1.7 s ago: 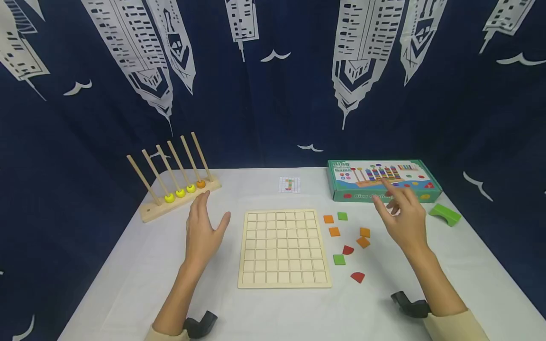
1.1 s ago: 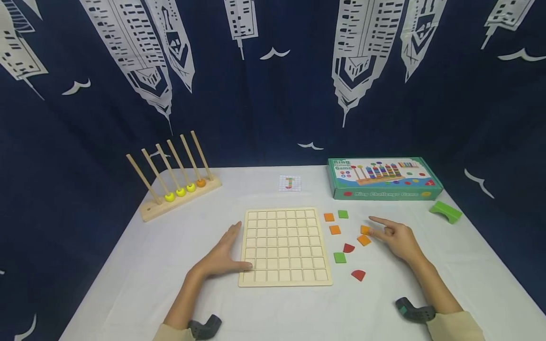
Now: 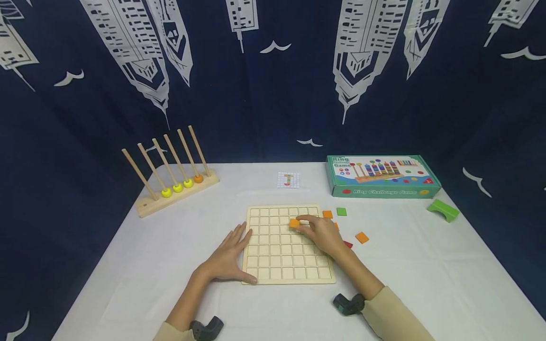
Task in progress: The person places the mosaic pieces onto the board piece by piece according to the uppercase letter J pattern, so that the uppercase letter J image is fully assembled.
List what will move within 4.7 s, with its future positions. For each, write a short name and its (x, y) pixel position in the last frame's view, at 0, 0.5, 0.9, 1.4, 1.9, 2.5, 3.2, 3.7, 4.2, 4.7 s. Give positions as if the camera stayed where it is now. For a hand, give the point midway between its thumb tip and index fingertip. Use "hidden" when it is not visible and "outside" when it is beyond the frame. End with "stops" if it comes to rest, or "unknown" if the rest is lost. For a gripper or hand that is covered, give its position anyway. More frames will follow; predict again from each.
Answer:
orange square tile: (294, 224) (277, 218) stops
green square tile: (341, 211) (341, 211) (341, 211) (341, 211) (342, 212) (328, 212) (286, 216) stops
right hand: (303, 223) (283, 216) (281, 220) (315, 212) (349, 213) (335, 213) (293, 215) (292, 216) (328, 209) (337, 215)

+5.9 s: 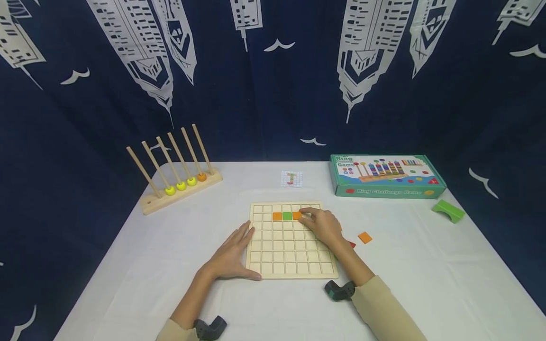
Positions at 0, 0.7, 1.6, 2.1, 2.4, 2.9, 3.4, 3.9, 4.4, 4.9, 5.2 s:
orange square tile: (336, 227) (336, 227) (336, 227) (337, 224) (323, 216) (293, 218) (288, 224) stops
right hand: (305, 215) (338, 216) (344, 228) (344, 225) (331, 217) (300, 218) (295, 224) (298, 222) (334, 230) (347, 252) (348, 255)

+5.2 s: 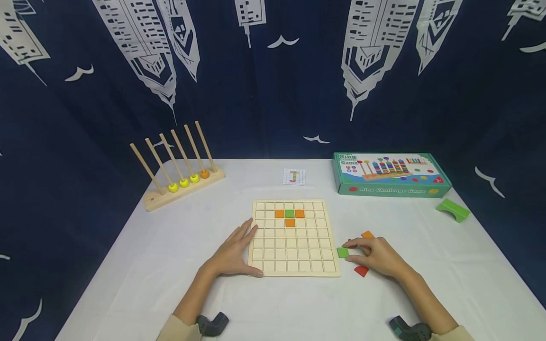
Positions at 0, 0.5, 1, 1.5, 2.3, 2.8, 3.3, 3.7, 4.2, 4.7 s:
green square tile: (343, 253) (335, 238) (312, 237) (294, 231) stops
orange square tile: (368, 235) (368, 235) (368, 235) (368, 235) (368, 235) (368, 235) (368, 235) (368, 238) (356, 231) (314, 241)
right hand: (351, 254) (343, 241) (320, 238) (301, 232) (299, 232) (335, 227) (369, 232) (376, 239) (363, 234) (321, 242)

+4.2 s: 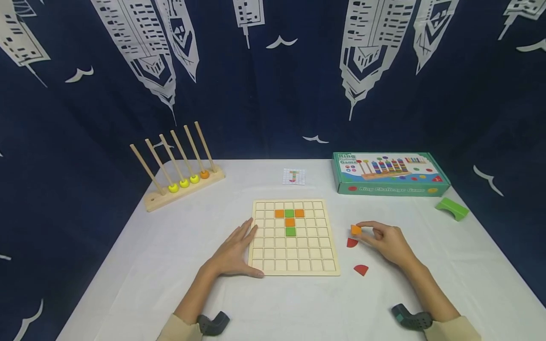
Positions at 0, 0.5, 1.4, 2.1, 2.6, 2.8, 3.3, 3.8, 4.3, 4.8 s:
orange square tile: (356, 230) (314, 240) (291, 241) stops
red quarter-circle tile: (352, 242) (352, 242) (352, 242) (351, 242) (351, 242) (351, 242) (348, 240) (320, 247) (293, 252) (292, 251)
right hand: (362, 233) (321, 241) (297, 242) (338, 233) (356, 244) (356, 243) (352, 243) (323, 250) (297, 254) (295, 253)

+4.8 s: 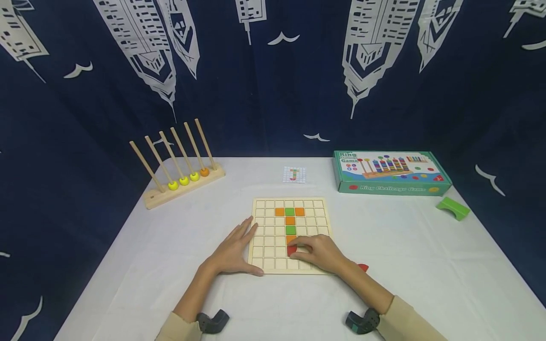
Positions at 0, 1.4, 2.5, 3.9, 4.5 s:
red quarter-circle tile: (363, 267) (363, 267) (358, 241) (357, 237) (348, 237)
right hand: (295, 252) (363, 266) (364, 241) (365, 240) (356, 239)

